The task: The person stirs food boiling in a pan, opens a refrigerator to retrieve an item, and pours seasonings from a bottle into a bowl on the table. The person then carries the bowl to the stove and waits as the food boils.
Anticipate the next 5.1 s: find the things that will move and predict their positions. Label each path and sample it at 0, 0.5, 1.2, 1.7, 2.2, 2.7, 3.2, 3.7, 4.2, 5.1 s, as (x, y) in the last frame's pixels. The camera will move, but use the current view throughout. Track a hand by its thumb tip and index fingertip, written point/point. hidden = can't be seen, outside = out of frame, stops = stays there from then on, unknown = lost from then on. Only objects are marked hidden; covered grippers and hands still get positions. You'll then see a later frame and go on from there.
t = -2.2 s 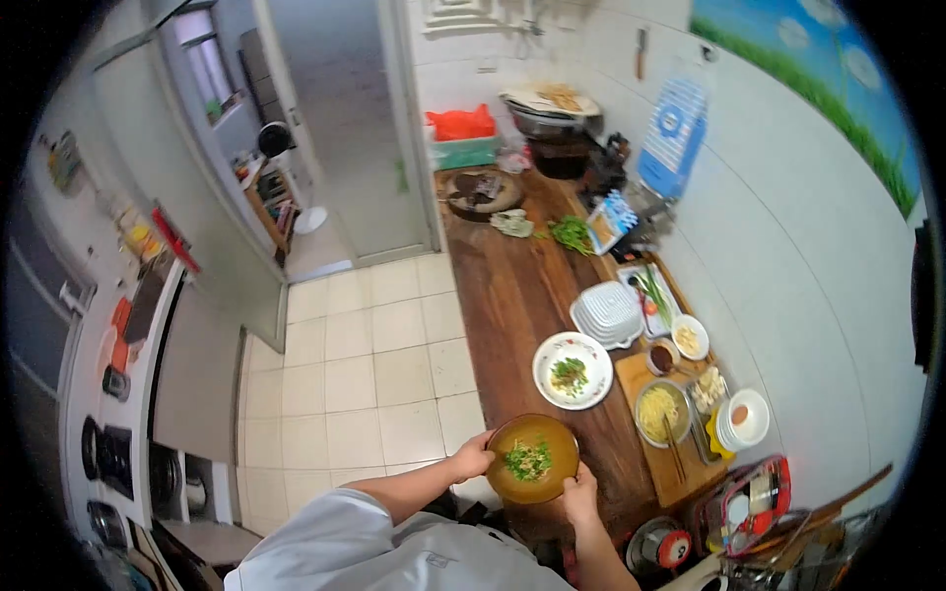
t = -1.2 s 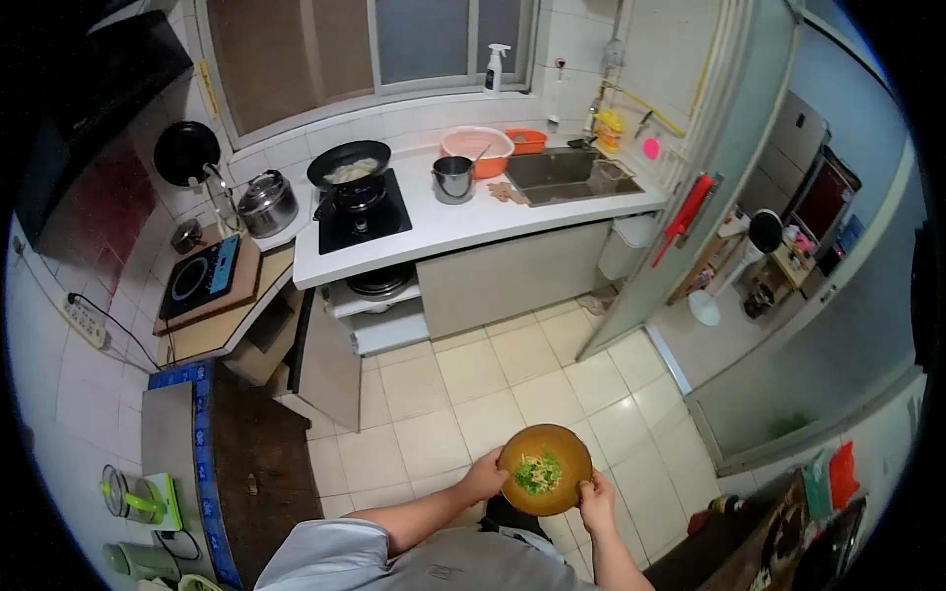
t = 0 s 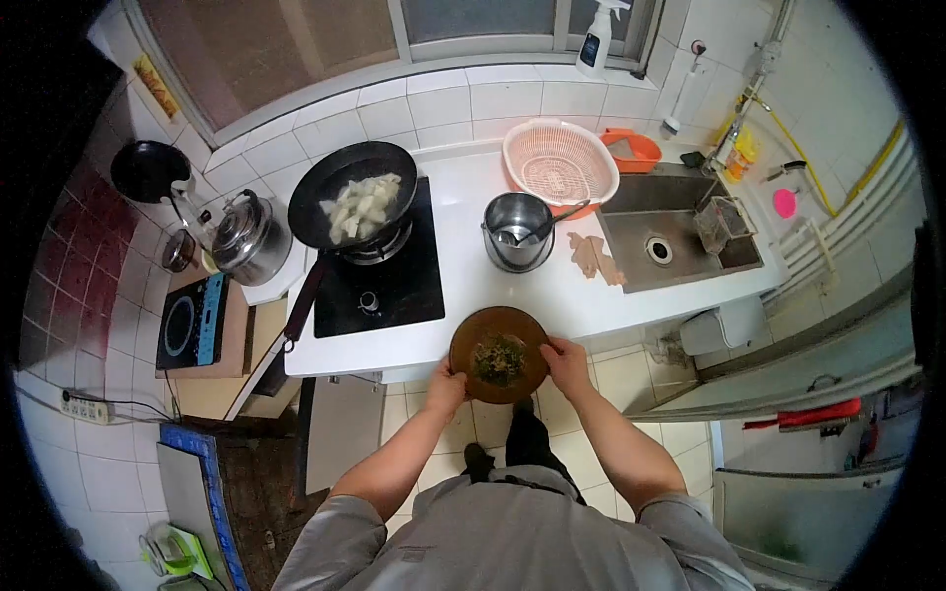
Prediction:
amber glass bowl with chopped herbs: (500, 355) (490, 307) (486, 300) (484, 305) (486, 300) (497, 294) (516, 274) stops
small steel pot with ladle: (517, 230) (517, 230) (517, 230) (517, 230) (511, 214) (503, 195) stops
beige dishcloth: (594, 257) (594, 257) (594, 257) (594, 257) (594, 257) (578, 237) (558, 228) (606, 235) (572, 310) (650, 294)
left hand: (464, 374)/(466, 356) (461, 327)/(458, 313) (457, 320)/(456, 303) (454, 328)/(453, 306) (457, 325)/(456, 302) (467, 318)/(465, 297) (488, 293)/(485, 281) (488, 293)/(487, 290) (487, 295)/(489, 292) (486, 326)/(489, 327)
right hand: (543, 347)/(541, 341) (532, 290)/(530, 291) (590, 187)/(582, 193) (582, 228)/(578, 231) (532, 218)/(534, 212) (562, 222)/(564, 214) (565, 236)/(560, 219) (605, 243)/(607, 232) (577, 322)/(571, 314) (651, 309)/(659, 291)

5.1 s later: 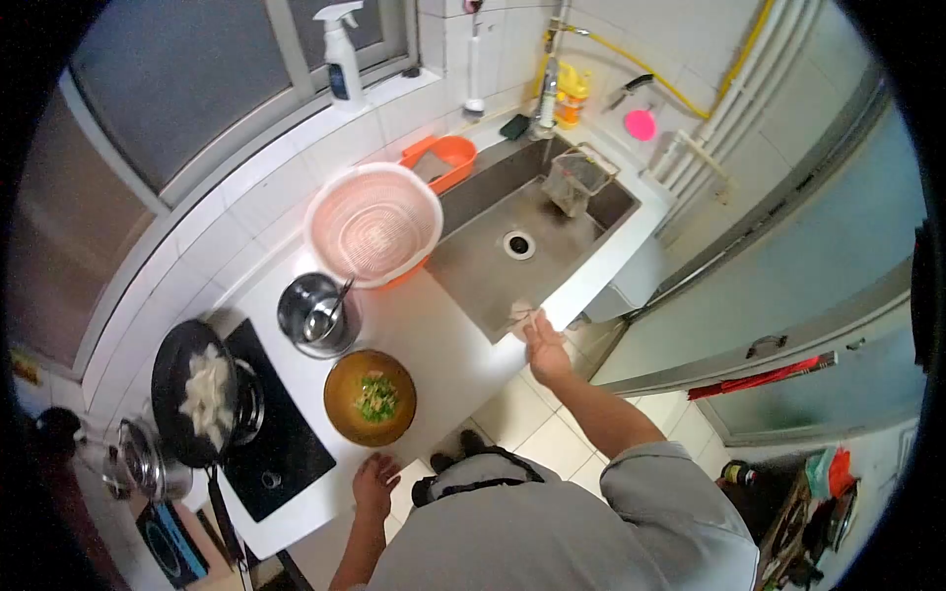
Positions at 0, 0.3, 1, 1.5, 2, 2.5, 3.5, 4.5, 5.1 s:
beige dishcloth: (525, 318) (559, 283) (586, 213) (452, 369) (445, 365) (438, 361) (394, 399) stops
left hand: (373, 460)/(379, 453) (423, 450)/(426, 445) (490, 361)/(484, 355) (453, 356)/(453, 346) (459, 369)/(440, 356) (442, 366)/(419, 351) (355, 448)/(333, 432) (238, 528)/(229, 523) (238, 530)/(229, 523)
right hand: (532, 340)/(532, 317) (562, 302)/(560, 279) (586, 226)/(589, 232) (454, 358)/(451, 366) (449, 361)/(456, 364) (446, 331)/(443, 331) (415, 380)/(410, 377) (338, 468)/(327, 465) (343, 472)/(337, 471)

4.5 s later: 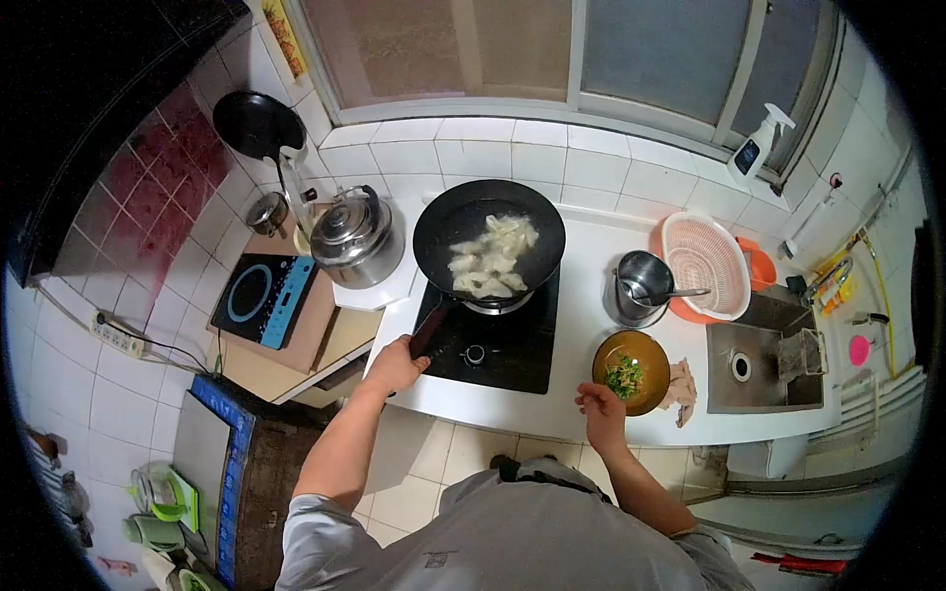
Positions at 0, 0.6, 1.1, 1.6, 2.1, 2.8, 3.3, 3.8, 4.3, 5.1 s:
left hand: (425, 361)/(411, 348) (423, 362)/(411, 349) (487, 400)/(487, 383) (492, 428)/(490, 398) (497, 428)/(492, 395) stops
right hand: (588, 399)/(582, 390) (585, 405)/(577, 399) (564, 412)/(561, 402) (560, 432)/(565, 405) stops

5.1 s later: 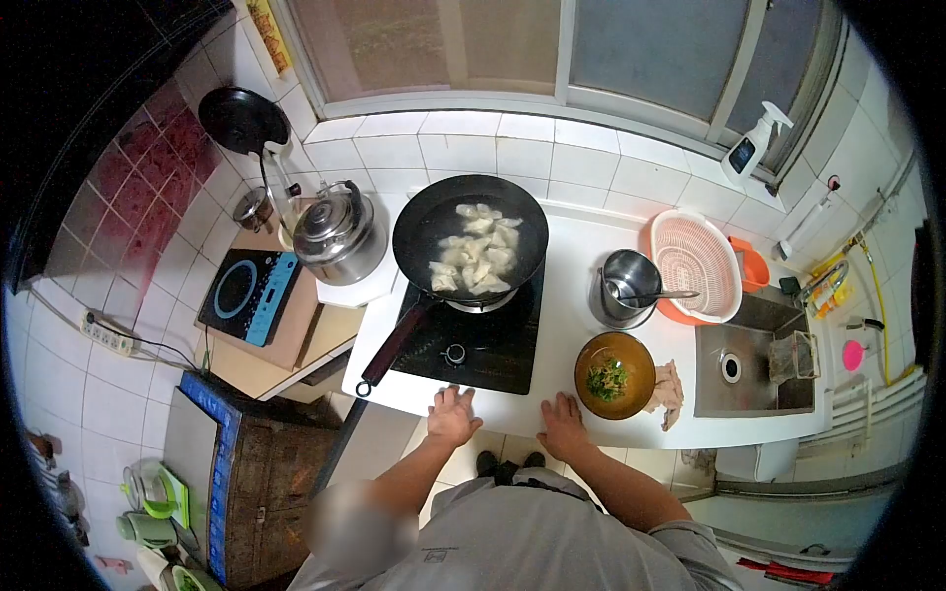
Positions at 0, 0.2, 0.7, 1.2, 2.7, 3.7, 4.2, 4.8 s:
amber glass bowl with chopped herbs: (615, 375) (615, 375) (615, 375) (615, 375) (580, 357) stops
beige dishcloth: (667, 393) (667, 393) (667, 393) (667, 393) (637, 408) (585, 393) (598, 403) (648, 384)
left hand: (479, 423)/(469, 391) (479, 423)/(470, 391) (479, 424)/(471, 391) (532, 416)/(526, 400) (540, 362)/(543, 349) (584, 385)/(580, 367) (588, 386)/(588, 380) (449, 361)/(448, 345)

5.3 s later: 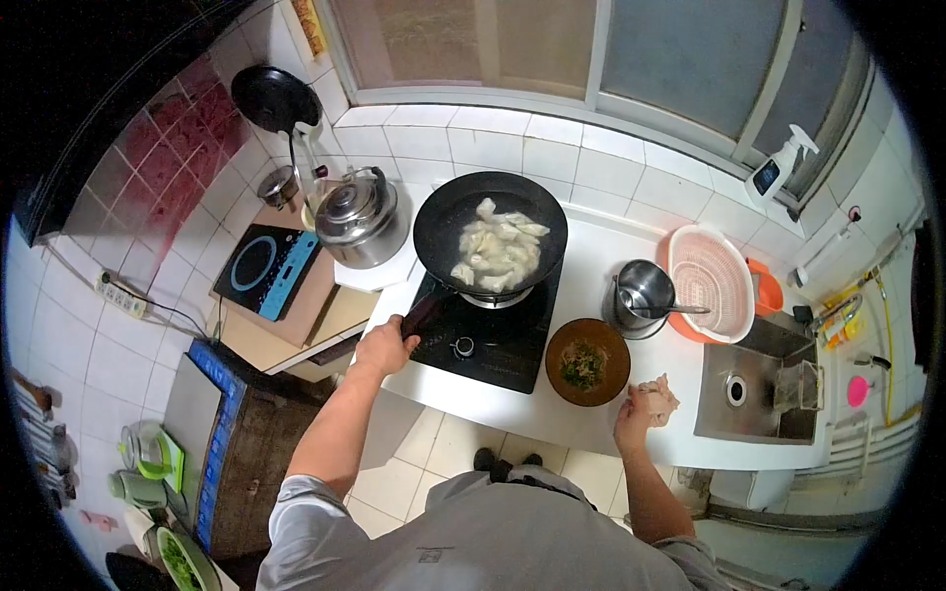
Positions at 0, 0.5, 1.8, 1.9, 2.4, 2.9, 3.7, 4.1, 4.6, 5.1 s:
left hand: (415, 340)/(397, 322) (414, 342)/(398, 328) (495, 411)/(497, 390) stops
right hand: (624, 405)/(631, 386) (619, 400)/(613, 397) (583, 433)/(595, 410) (575, 435)/(588, 407) (565, 437)/(578, 406) stops

